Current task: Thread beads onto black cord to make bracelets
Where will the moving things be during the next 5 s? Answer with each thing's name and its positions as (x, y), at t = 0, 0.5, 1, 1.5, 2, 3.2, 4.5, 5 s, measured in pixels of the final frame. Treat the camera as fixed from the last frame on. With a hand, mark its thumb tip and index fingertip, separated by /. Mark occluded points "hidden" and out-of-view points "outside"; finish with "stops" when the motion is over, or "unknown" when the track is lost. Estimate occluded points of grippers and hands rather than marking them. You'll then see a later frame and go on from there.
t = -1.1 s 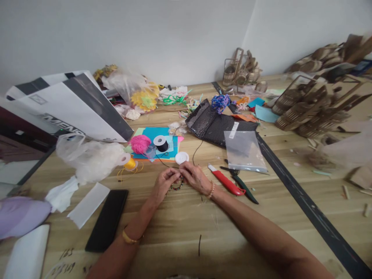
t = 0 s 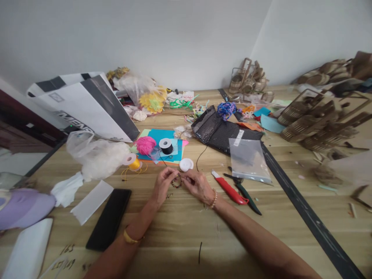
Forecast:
dark beaded bracelet: (177, 181) (178, 177) (180, 179) (182, 181) (182, 183) (184, 191) (182, 186) (182, 185)
left hand: (178, 172)/(177, 176) (178, 171)/(177, 175) (180, 172)/(178, 176) (179, 173)/(178, 176) (181, 173)/(181, 176) (187, 183)/(186, 184) (182, 176)/(180, 177) (181, 177)/(179, 178)
right hand: (183, 179)/(181, 181) (184, 178)/(187, 183) (186, 176)/(187, 179) (188, 175)/(189, 178) (186, 173)/(187, 176) (184, 174)/(188, 178) (184, 176)/(185, 179) (183, 179)/(184, 182)

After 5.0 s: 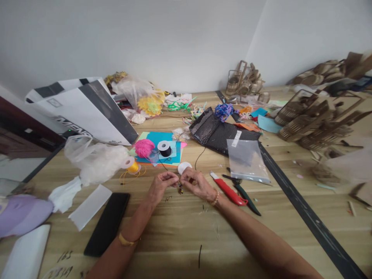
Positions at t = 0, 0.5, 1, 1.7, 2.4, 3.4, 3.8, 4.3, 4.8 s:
right hand: (181, 181)/(182, 185) (184, 177)/(179, 174) (182, 178)/(180, 179) (181, 178)/(183, 181) (183, 179)/(185, 182) stops

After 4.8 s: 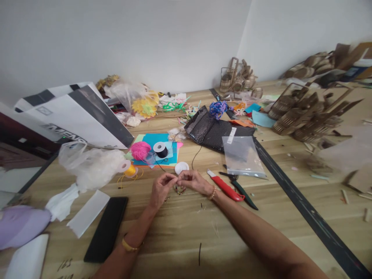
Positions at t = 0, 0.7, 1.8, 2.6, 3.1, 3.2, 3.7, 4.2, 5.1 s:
left hand: (178, 179)/(177, 181) (179, 183)/(182, 185) (180, 184)/(179, 187) (181, 185)/(178, 186) (181, 184)/(178, 186) (181, 183)/(178, 186) (182, 186)/(181, 188) (183, 186)/(179, 186) (177, 178)/(176, 180)
right hand: (177, 184)/(180, 184) (181, 176)/(184, 178) (181, 177)/(183, 178) (193, 182)/(192, 183) (184, 185)/(184, 183) (186, 182)/(186, 184) (181, 181)/(181, 183) (179, 180)/(178, 181) (178, 180)/(177, 181)

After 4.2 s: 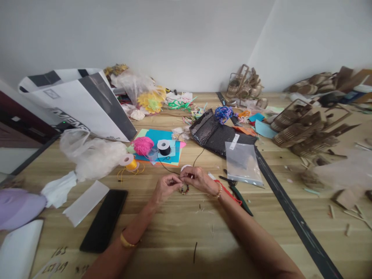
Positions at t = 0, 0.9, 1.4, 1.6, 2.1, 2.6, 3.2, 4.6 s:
left hand: (185, 186)/(182, 186) (179, 178)/(179, 179) (178, 177)/(177, 180) (178, 177)/(177, 179) (179, 176)/(177, 178) (180, 177)/(177, 175) (178, 179)/(178, 177) (177, 178)/(181, 179)

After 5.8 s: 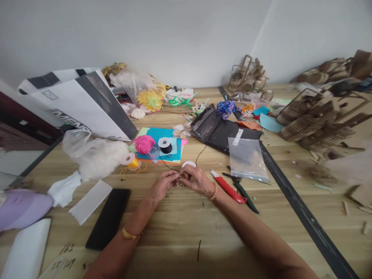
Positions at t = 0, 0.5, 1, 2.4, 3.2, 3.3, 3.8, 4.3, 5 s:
dark beaded bracelet: (181, 182) (183, 183) (184, 183) (174, 176) (177, 180) (178, 180) (178, 180) (178, 180) (182, 183)
left hand: (181, 176)/(180, 177) (182, 176)/(182, 180) (184, 178)/(182, 182) (173, 169)/(170, 173) (179, 174)/(177, 176) (179, 174)/(177, 177) (179, 173)/(177, 177) (178, 173)/(176, 176) (186, 179)/(184, 181)
right hand: (180, 179)/(180, 178) (181, 174)/(183, 178) (181, 174)/(182, 177) (185, 173)/(186, 176) (181, 172)/(181, 177) (181, 172)/(182, 177) (182, 170)/(185, 177) (183, 170)/(186, 177) (181, 173)/(183, 178)

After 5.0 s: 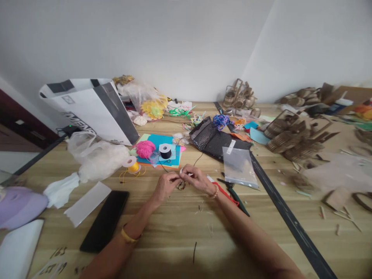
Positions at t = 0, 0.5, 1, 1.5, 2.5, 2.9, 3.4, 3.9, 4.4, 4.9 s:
dark beaded bracelet: (181, 184) (183, 186) (179, 189) (180, 190) (181, 188) (182, 189) (182, 189) (183, 191) (185, 192) hidden
red utility knife: (225, 193) (225, 193) (225, 193) (225, 193) (225, 193) (221, 203) (206, 196) (200, 194) (196, 190) (198, 194)
left hand: (184, 181)/(183, 183) (186, 180)/(184, 181) (183, 181)/(182, 184) (182, 182)/(180, 185) (181, 181)/(179, 185) (181, 182)/(180, 185) (181, 182)/(180, 183) (184, 185)/(180, 187) (187, 187)/(185, 190) (189, 188)/(188, 192)
right hand: (180, 175)/(182, 180) (205, 186)/(205, 187) (228, 208)/(224, 203) (238, 199)/(233, 194) (231, 199)/(230, 197) (223, 205)/(221, 202) (208, 194)/(204, 198) (198, 185)/(193, 190) (194, 179)/(189, 181) (198, 185)/(191, 186)

